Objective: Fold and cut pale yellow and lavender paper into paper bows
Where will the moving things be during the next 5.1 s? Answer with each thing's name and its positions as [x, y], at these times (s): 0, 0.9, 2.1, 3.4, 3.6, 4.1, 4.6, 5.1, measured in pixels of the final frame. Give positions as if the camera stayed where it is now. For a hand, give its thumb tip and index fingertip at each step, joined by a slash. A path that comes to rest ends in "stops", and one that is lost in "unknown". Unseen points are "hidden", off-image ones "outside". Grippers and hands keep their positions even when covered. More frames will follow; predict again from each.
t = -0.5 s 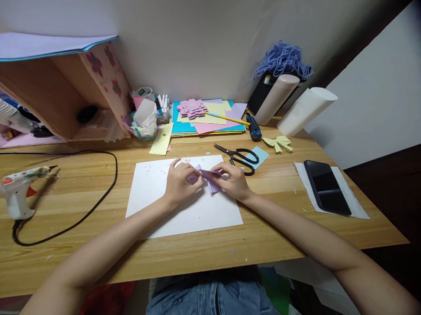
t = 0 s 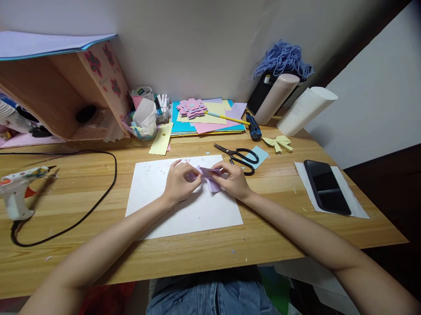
folded lavender paper: [210, 178] [207, 176] [206, 181] [207, 175] [207, 175] [202, 175] [198, 172] [197, 171]
left hand: [201, 176]/[200, 177] [201, 172]/[197, 178] [202, 173]/[201, 178] [202, 173]/[203, 171] [202, 172]/[204, 172] [202, 175]/[206, 175] [207, 193]/[208, 191] [209, 188]/[205, 187]
right hand: [211, 174]/[211, 173] [213, 170]/[209, 170] [210, 174]/[208, 175] [215, 169]/[214, 170] [215, 169]/[214, 171] [212, 183]/[210, 173] [216, 183]/[212, 181] [214, 184]/[211, 183]

